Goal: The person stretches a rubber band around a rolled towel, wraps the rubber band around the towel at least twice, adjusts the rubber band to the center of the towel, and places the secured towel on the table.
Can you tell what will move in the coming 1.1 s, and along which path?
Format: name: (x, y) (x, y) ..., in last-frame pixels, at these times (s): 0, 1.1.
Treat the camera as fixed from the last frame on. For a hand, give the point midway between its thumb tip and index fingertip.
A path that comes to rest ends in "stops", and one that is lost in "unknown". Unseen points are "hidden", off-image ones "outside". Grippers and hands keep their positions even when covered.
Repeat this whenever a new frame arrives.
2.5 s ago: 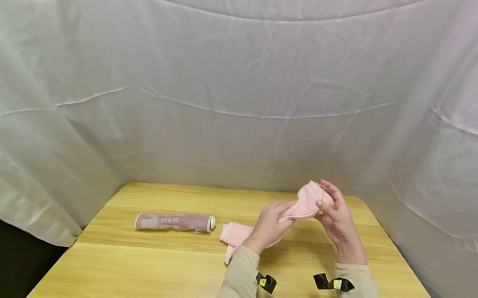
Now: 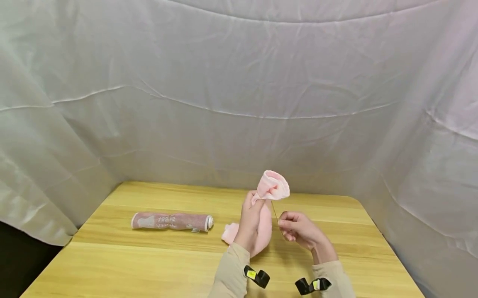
right hand: (281, 224) (288, 195)

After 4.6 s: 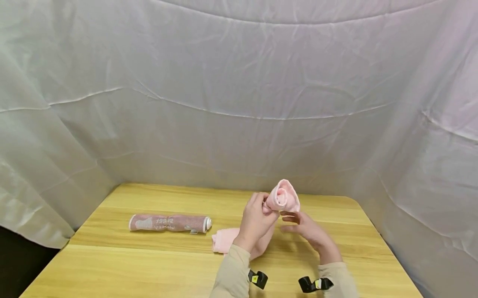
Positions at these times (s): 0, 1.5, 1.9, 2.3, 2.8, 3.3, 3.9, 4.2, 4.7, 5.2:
light pink towel: (269, 229) (298, 206) (298, 206) (291, 204) (294, 205) (296, 211) (289, 212) (287, 212) (312, 217) (287, 216)
orange rubber band: (268, 205) (283, 201) (280, 204) (272, 198) (272, 201) (277, 205) (276, 204) (277, 203) (277, 205) (287, 206)
right hand: (283, 217) (306, 209) (307, 208) (298, 209) (317, 208) (313, 214) (289, 204) (281, 207) (277, 208) (289, 211)

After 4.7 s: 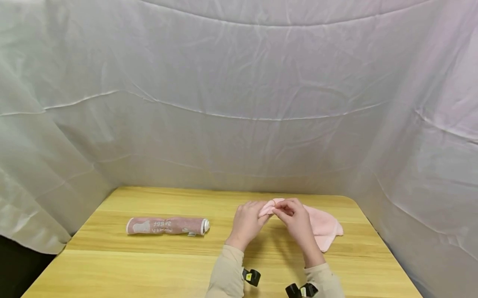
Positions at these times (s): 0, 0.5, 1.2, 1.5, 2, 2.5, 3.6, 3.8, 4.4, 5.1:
light pink towel: (309, 217) (284, 216) (286, 216) (277, 211) (282, 218) (281, 220) (293, 212) (292, 213) (284, 211) (284, 210)
orange rubber band: (274, 205) (284, 206) (291, 212) (280, 215) (285, 216) (285, 215) (289, 216) (289, 216) (279, 214) (280, 211)
left hand: (272, 209) (277, 210) (279, 212) (269, 207) (270, 206) (272, 205) (286, 217) (288, 222) (277, 218) (277, 218)
right hand: (275, 208) (287, 211) (293, 208) (281, 210) (290, 209) (290, 210) (299, 203) (299, 203) (286, 207) (286, 210)

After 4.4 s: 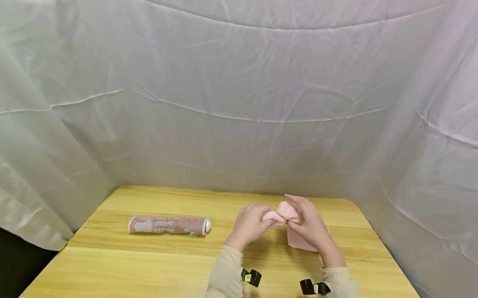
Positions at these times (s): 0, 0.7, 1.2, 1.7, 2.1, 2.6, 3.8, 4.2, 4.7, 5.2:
light pink towel: (286, 213) (286, 212) (275, 214) (275, 214) (280, 214) (284, 217) (279, 220) (283, 213) (287, 211) (282, 212)
left hand: (279, 220) (279, 219) (275, 212) (275, 210) (280, 211) (276, 210) (269, 206) (267, 204) (281, 214) (271, 208)
right hand: (288, 209) (288, 212) (280, 212) (280, 215) (287, 215) (283, 208) (283, 217) (281, 214) (294, 209) (280, 208)

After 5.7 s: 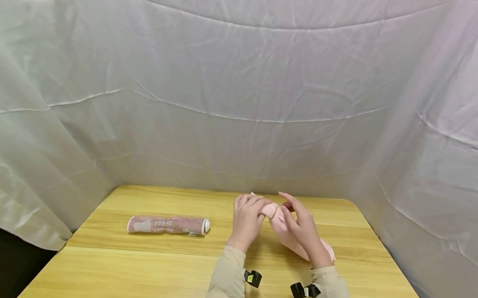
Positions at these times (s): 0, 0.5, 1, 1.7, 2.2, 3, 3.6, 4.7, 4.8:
left hand: (270, 206) (267, 205) (263, 202) (265, 202) (267, 203) (280, 207) (273, 212) (267, 205) (269, 207)
right hand: (282, 202) (278, 212) (279, 216) (278, 207) (275, 214) (284, 209) (280, 210) (274, 212) (275, 213)

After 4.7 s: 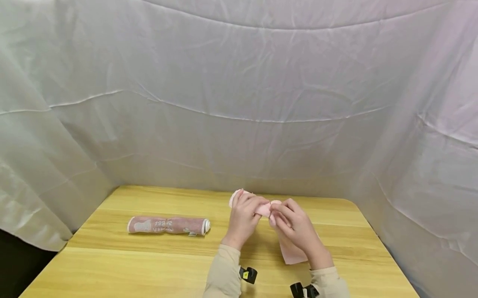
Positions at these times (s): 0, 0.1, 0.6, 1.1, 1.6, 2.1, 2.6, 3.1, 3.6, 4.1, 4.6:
light pink towel: (272, 213) (272, 214) (275, 216) (275, 219) (275, 222) (274, 222) (274, 220) (278, 213) (274, 213) (274, 216) (273, 222)
orange rubber band: (270, 209) (272, 210) (269, 209) (270, 212) (274, 215) (275, 218) (275, 214) (279, 213) (279, 215) (272, 212) (271, 214)
right hand: (274, 213) (275, 213) (281, 208) (278, 202) (279, 214) (281, 218) (279, 211) (276, 212) (280, 213) (275, 207) (275, 210)

